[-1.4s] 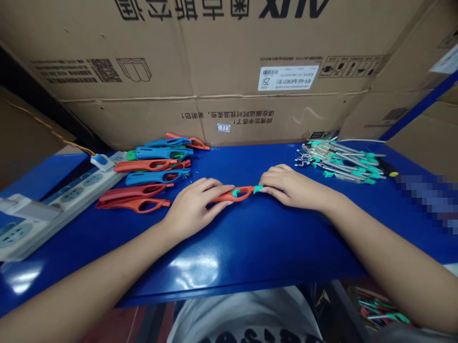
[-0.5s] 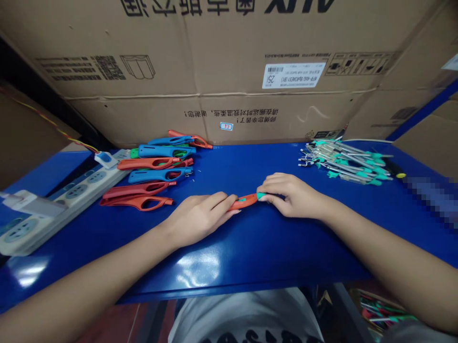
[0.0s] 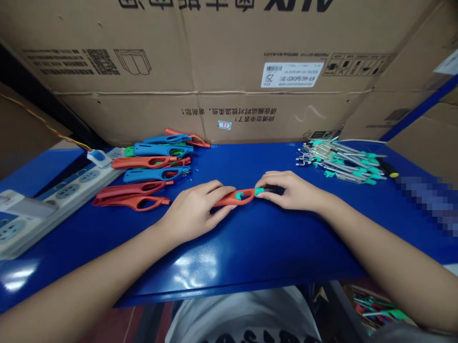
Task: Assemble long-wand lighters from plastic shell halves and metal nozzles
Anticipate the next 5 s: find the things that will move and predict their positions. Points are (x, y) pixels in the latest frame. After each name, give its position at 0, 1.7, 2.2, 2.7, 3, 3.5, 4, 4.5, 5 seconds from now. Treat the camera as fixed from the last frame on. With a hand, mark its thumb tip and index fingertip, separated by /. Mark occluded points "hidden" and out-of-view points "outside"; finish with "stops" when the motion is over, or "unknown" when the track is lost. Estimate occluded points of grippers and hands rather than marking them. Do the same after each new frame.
orange long-wand lighter: (242, 196) (256, 191) (258, 192) (262, 193) (258, 195) (257, 196) (255, 198) (256, 198) (261, 199)
black and yellow screwdriver: (387, 169) hidden (422, 150) (343, 151) (253, 152) (241, 152) (212, 167) (215, 164) (257, 162)

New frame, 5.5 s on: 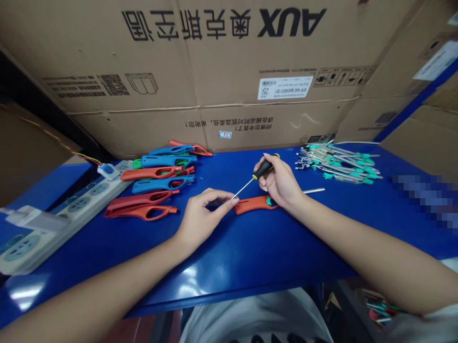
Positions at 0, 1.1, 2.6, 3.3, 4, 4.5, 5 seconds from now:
left hand: (236, 201)/(235, 199) (237, 203)/(238, 203) (238, 203)/(240, 205) (253, 223)/(253, 224) (245, 214)/(244, 192) (241, 214)/(244, 198) (242, 216)/(246, 201)
right hand: (263, 153)/(264, 161) (267, 147)/(267, 159) (269, 148)/(270, 158) (254, 184)/(244, 149) (253, 178)/(249, 144) (252, 177)/(249, 147) (249, 183)/(246, 152)

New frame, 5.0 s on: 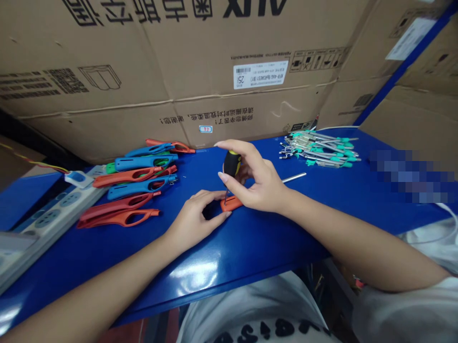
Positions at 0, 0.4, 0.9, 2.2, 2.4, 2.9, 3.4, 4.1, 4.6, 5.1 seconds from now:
black and yellow screwdriver: (230, 170) (225, 175) (223, 173) (236, 172) (227, 175) (226, 175) (234, 181) (224, 181) (236, 180) (232, 180)
left hand: (227, 212)/(230, 196) (228, 213)/(228, 201) (229, 213)/(228, 203) (232, 214)/(230, 207) stops
right hand: (225, 179)/(217, 147) (224, 186)/(207, 150) (221, 182)/(205, 148) (218, 177)/(217, 153) (230, 162)/(212, 147) (223, 175)/(210, 148) (224, 188)/(213, 167) (220, 185)/(209, 170) (221, 181)/(224, 167) (226, 175)/(218, 157)

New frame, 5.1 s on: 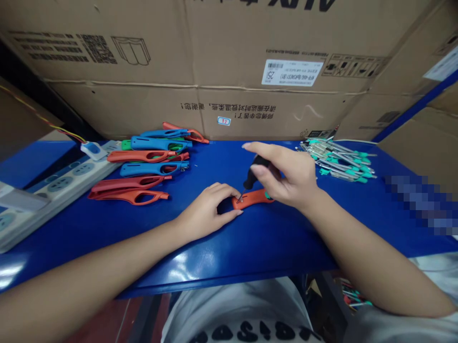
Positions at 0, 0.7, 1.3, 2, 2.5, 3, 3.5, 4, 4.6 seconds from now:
orange long-wand lighter: (260, 196) (262, 195) (262, 196) (262, 195) (261, 196) (258, 199) (255, 198) (254, 200) (241, 189)
black and yellow screwdriver: (254, 174) (255, 174) (245, 171) (253, 174) (247, 173) (248, 175) (251, 173) (242, 176) (296, 147)
left hand: (243, 211)/(242, 202) (243, 211)/(242, 203) (243, 212)/(242, 202) (243, 211)/(242, 203) (243, 211)/(241, 203) (241, 212)/(243, 201) (243, 212)/(243, 200) (241, 212)/(243, 200) (210, 198)/(218, 193)
right hand: (249, 169)/(243, 149) (247, 169)/(242, 154) (258, 162)/(235, 144) (248, 164)/(243, 149) (244, 169)/(236, 151) (236, 177)/(234, 160) (237, 175)/(238, 166) (232, 176)/(234, 162) (285, 149)/(279, 146)

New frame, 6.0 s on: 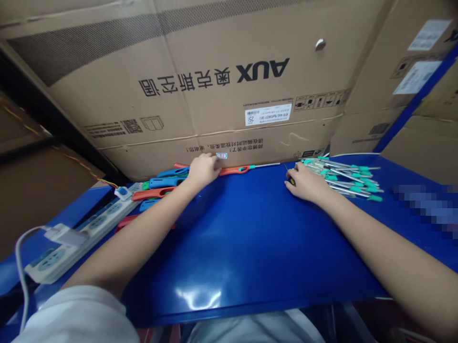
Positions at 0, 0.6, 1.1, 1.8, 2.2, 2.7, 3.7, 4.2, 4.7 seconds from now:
black and yellow screwdriver: (291, 178) (284, 179) (276, 181) stops
blue plastic shell half: hidden hidden (248, 195) (242, 209) (240, 209) (253, 195) (240, 205) (237, 203) (237, 203)
blue plastic shell half: hidden hidden (246, 198) (241, 215) (236, 216) (238, 212) (241, 221) (237, 215) (237, 215)
left hand: (218, 168)/(216, 163) (187, 173)/(181, 169) (241, 196)/(239, 197) (233, 221)/(230, 200) (233, 223)/(234, 204) (230, 219)/(232, 201) (241, 234)/(241, 222) (235, 228)/(238, 219) (233, 225)/(235, 217)
right hand: (287, 181)/(288, 179) (272, 185)/(271, 186) (258, 204)/(251, 187) (260, 219)/(261, 214) (259, 211)/(262, 208) (268, 190)/(273, 193) (263, 200)/(275, 205) (343, 175)/(342, 174) unknown

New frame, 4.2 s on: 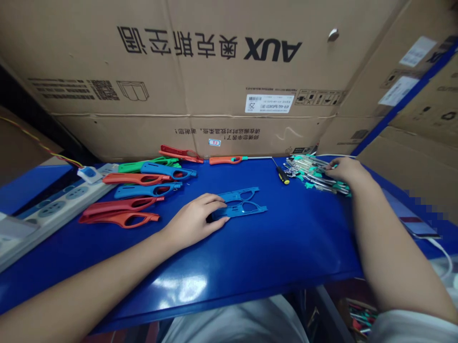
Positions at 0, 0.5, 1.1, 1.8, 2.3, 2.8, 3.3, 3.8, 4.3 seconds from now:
metal nozzle with white wires: (331, 166) (330, 159) (330, 149) (288, 157) (257, 187) (257, 185) (305, 155) (267, 172) (255, 190)
small teal plastic piece: hidden hidden (308, 158) (260, 165) (222, 205) (230, 204) (276, 159) stops
left hand: (227, 219)/(230, 210) (225, 215)/(226, 207) (225, 215)/(227, 207) (227, 208)/(222, 180) (231, 212)/(229, 194) (234, 222)/(231, 190) (226, 211)/(225, 186) (214, 193)/(207, 171) (205, 182)/(238, 193)

